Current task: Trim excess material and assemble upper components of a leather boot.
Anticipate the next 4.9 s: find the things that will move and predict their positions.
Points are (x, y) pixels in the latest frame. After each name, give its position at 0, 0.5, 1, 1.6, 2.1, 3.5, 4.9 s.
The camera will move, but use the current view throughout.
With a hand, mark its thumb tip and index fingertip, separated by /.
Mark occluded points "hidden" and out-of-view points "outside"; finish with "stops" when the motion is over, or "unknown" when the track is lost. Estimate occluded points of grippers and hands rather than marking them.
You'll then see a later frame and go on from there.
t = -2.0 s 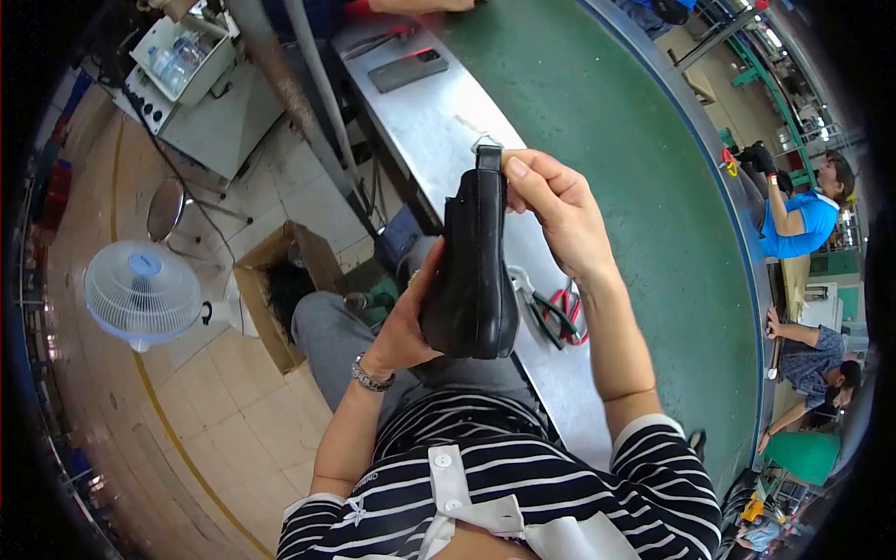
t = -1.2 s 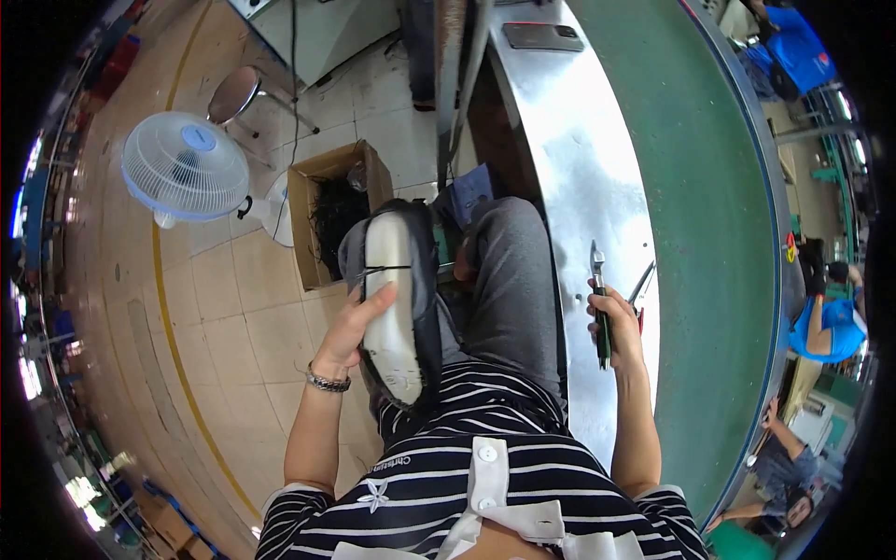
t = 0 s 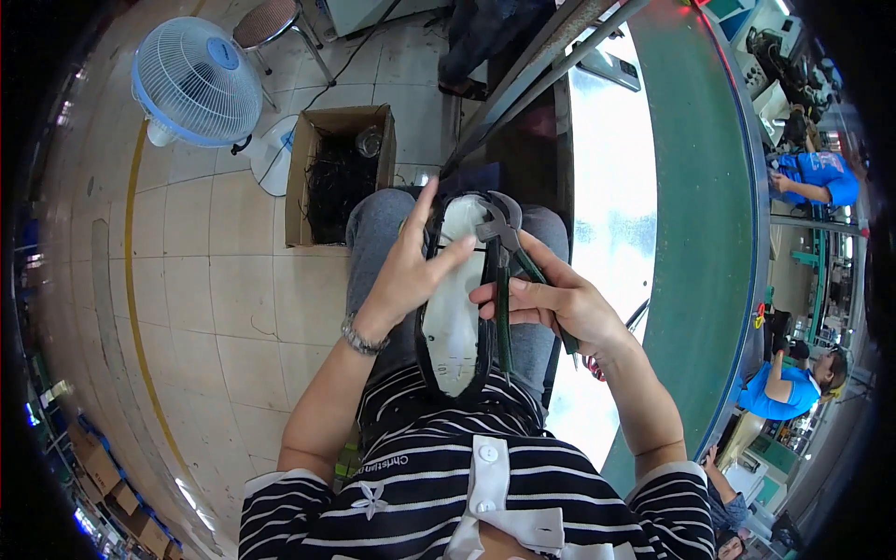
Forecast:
black leather ankle boot: (455, 297) (458, 298) (461, 298) (460, 294) (459, 295) (462, 299) (472, 303)
green-handled lasting pliers: (510, 266) (507, 255) (521, 262) (509, 203) (491, 208) (590, 273) (590, 273)
thin black tie string: (465, 249) (470, 252) (460, 252) (462, 251) (461, 246) (450, 249) (293, 135)
left hand: (463, 235)/(432, 185) (462, 207)/(473, 184) (462, 199)/(470, 184) (457, 207)/(464, 182) (462, 206)/(468, 182) (455, 257)/(438, 195) (262, 146)/(280, 125)
right hand: (513, 279)/(506, 236) (501, 278)/(503, 223) (513, 283)/(512, 226) (517, 240)/(518, 166) (505, 247)/(498, 184) (608, 350)/(605, 346) (599, 368)/(618, 362)

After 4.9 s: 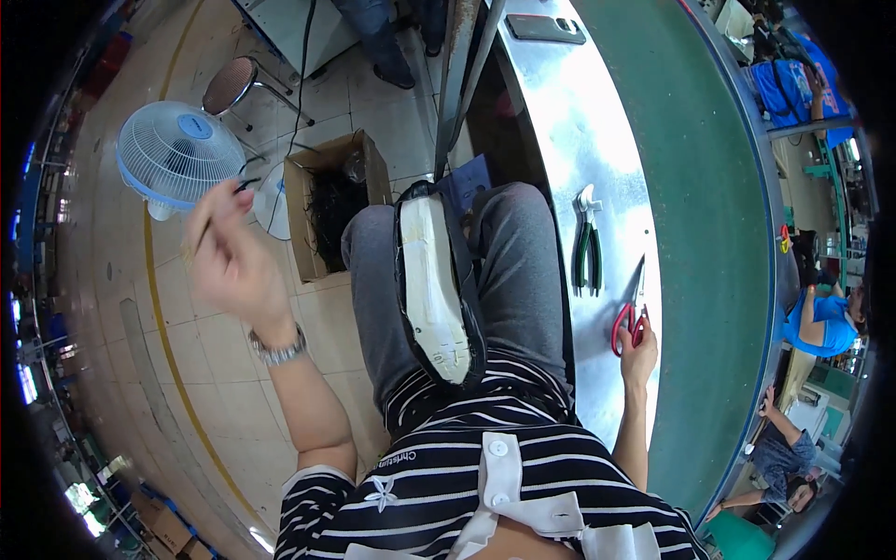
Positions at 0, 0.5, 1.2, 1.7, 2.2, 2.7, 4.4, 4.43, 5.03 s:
black leather ankle boot: (435, 287) (463, 283) (536, 192) (511, 209) (512, 210) (496, 211) (497, 208) stops
green-handled lasting pliers: (587, 238) (587, 238) (608, 272) (577, 233) (562, 217) (591, 168) (540, 189) (540, 187) (523, 187)
left hand: (217, 201)/(231, 181) (461, 284)/(463, 238) (534, 162)/(511, 164) (509, 242)/(509, 160) (509, 244)/(521, 187) (516, 241)/(524, 189) (520, 232)/(524, 191) (511, 229)/(514, 183) (486, 233)/(492, 197)
right hand: (623, 330)/(642, 319) (574, 239)/(603, 220) (599, 278)/(599, 239) (558, 238)/(540, 193) (578, 255)/(569, 202) (574, 206)/(584, 152) (553, 232)/(552, 173) (555, 231)/(553, 171) (535, 237)/(534, 169)

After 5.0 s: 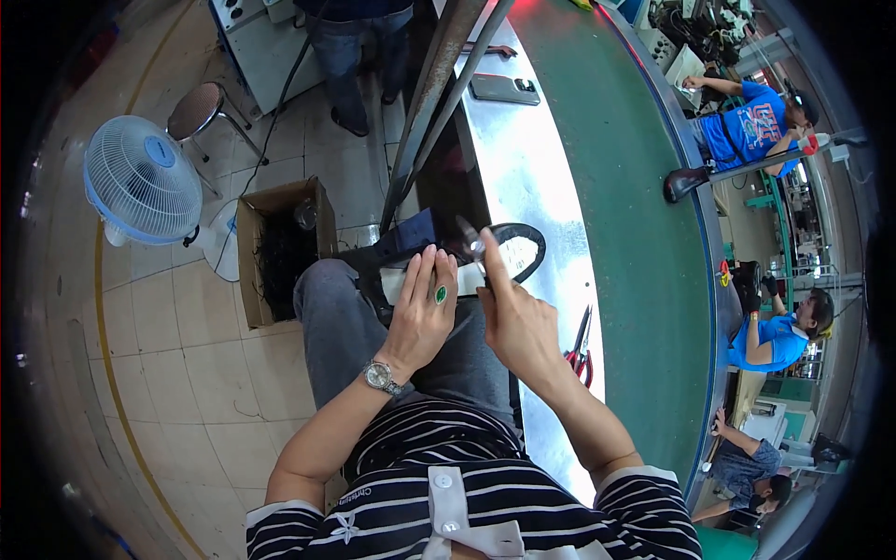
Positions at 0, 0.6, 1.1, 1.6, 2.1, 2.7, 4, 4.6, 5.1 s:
black leather ankle boot: (456, 269) (449, 267) (448, 270) (436, 284) (373, 340) (397, 344) (391, 347) stops
green-handled lasting pliers: (477, 252) (447, 266) (437, 263) (486, 230) (427, 352) (396, 374) (383, 271) (380, 294) (381, 310)
left hand: (440, 293)/(447, 260) (415, 302)/(417, 253) (412, 310)/(381, 233) (416, 315)/(366, 233) (340, 354)/(334, 344) (371, 372)/(364, 340) (381, 331)/(380, 293) (380, 332)/(381, 295) (381, 346)/(383, 300)
right hand: (487, 298)/(488, 235) (466, 300)/(468, 237) (444, 304)/(450, 239) (498, 259)/(497, 208) (443, 386)/(427, 332) (434, 395)/(390, 354) (422, 299)/(373, 258) (414, 320)/(367, 274) (422, 335)/(375, 287)

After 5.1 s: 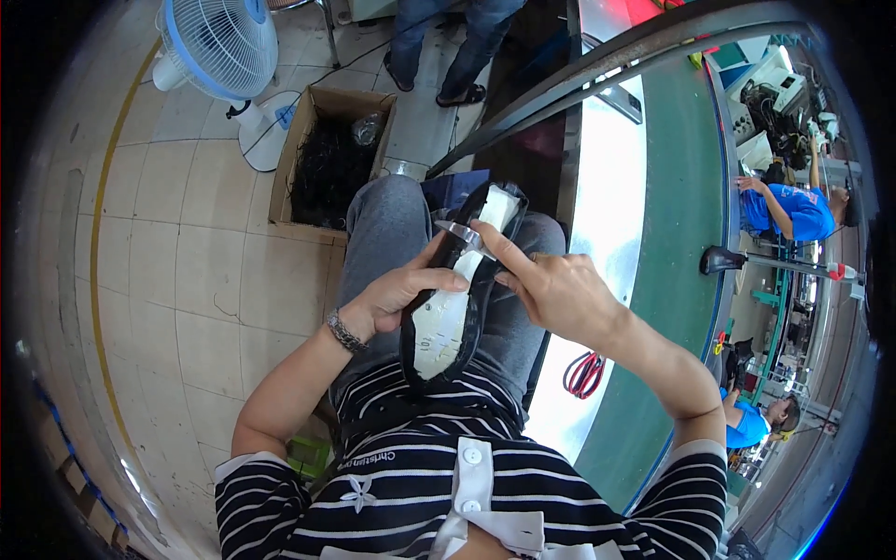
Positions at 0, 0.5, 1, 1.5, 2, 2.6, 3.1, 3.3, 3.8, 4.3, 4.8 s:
black leather ankle boot: (458, 287) (457, 285) (470, 278) (466, 278) (466, 278) (462, 278) (464, 273) (466, 277) (469, 271) (456, 273) (440, 281)
green-handled lasting pliers: (479, 245) (469, 262) (494, 337) (463, 334) (454, 287) (446, 304) (487, 342) (467, 371) (410, 358) (421, 354) (485, 223)
left hand: (467, 283)/(463, 237) (460, 297)/(459, 244) (414, 275)/(456, 275) (441, 302)/(439, 264) (451, 319)/(440, 260) (435, 338)/(434, 269) (416, 306)/(436, 279) (423, 311)/(428, 274) (448, 373)/(448, 342) (447, 383)/(447, 349) (478, 278)/(471, 250)
right hand: (507, 286)/(486, 221) (494, 298)/(479, 233) (519, 349)/(446, 330) (521, 347)/(449, 312) (497, 321)/(455, 259) (501, 338)/(448, 278) (511, 360)/(440, 348) (508, 383)/(430, 362) (461, 381)/(405, 357) (484, 360)/(429, 327) (519, 262)/(503, 205)

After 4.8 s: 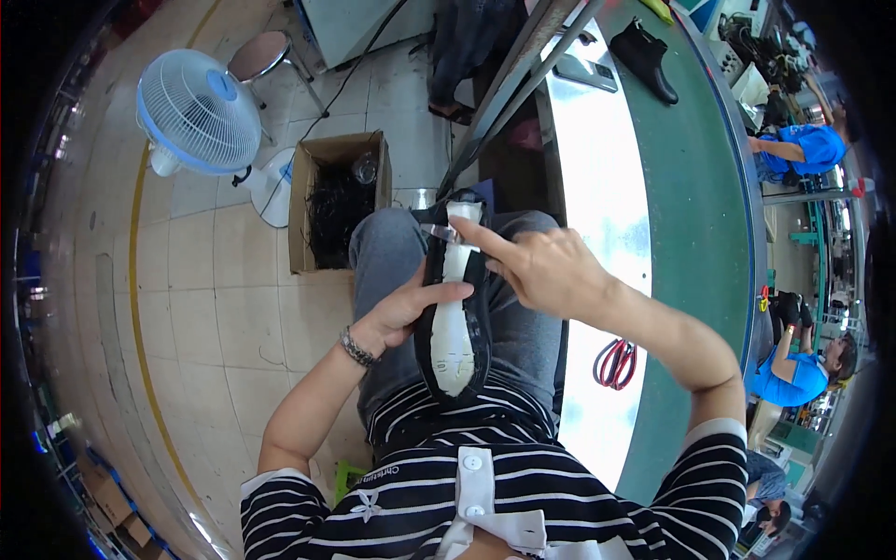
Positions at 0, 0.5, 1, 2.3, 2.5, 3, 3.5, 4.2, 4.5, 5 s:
black leather ankle boot: (455, 297) (458, 253) (451, 267) (689, 339) stops
black leather ankle boot: (643, 57) (643, 57) (643, 57) (643, 57) (643, 57) (643, 57) (643, 57) (643, 57) (643, 57) (653, 79)
green-handled lasting pliers: (454, 235) (600, 284) (589, 301) stops
left hand: (466, 288)/(462, 262) (477, 336)/(450, 203) (481, 355)/(471, 245) (434, 297)/(449, 285) (430, 285)/(448, 269) (433, 286)/(450, 270) (434, 288)/(446, 269) (406, 288)/(432, 271) (384, 266)/(409, 252) (385, 247)/(407, 241)
right hand: (500, 265)/(467, 213) (586, 300)/(611, 269) (556, 336)/(583, 289) (649, 315)/(671, 312) (581, 278)/(588, 265) (504, 264)/(504, 252) (707, 529)/(690, 508) (677, 160)/(662, 158) (639, 81)/(634, 77) (618, 41)/(637, 44)

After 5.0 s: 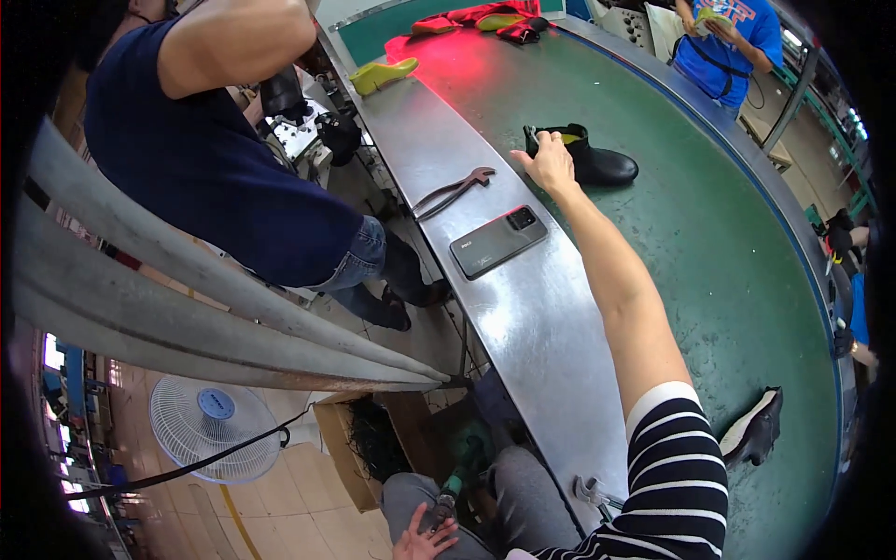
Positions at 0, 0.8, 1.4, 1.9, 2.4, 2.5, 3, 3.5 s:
black leather ankle boot: (585, 160) (651, 545) outside outside outside outside outside outside
green-handled lasting pliers: (599, 497) (599, 497) (599, 497) (605, 494) (568, 532) outside (482, 555) (480, 555)
left hand: (400, 530)/(426, 503) outside/(520, 517) outside/(479, 545) outside outside/(443, 541) outside/(442, 536) (425, 533)/(426, 507) (420, 532)/(424, 509)
right hand: (521, 151)/(542, 133) (748, 438)/(733, 448) outside (604, 505)/(614, 481) (555, 556)/(560, 515) outside/(524, 533) outside/(471, 530) outside/(469, 536)

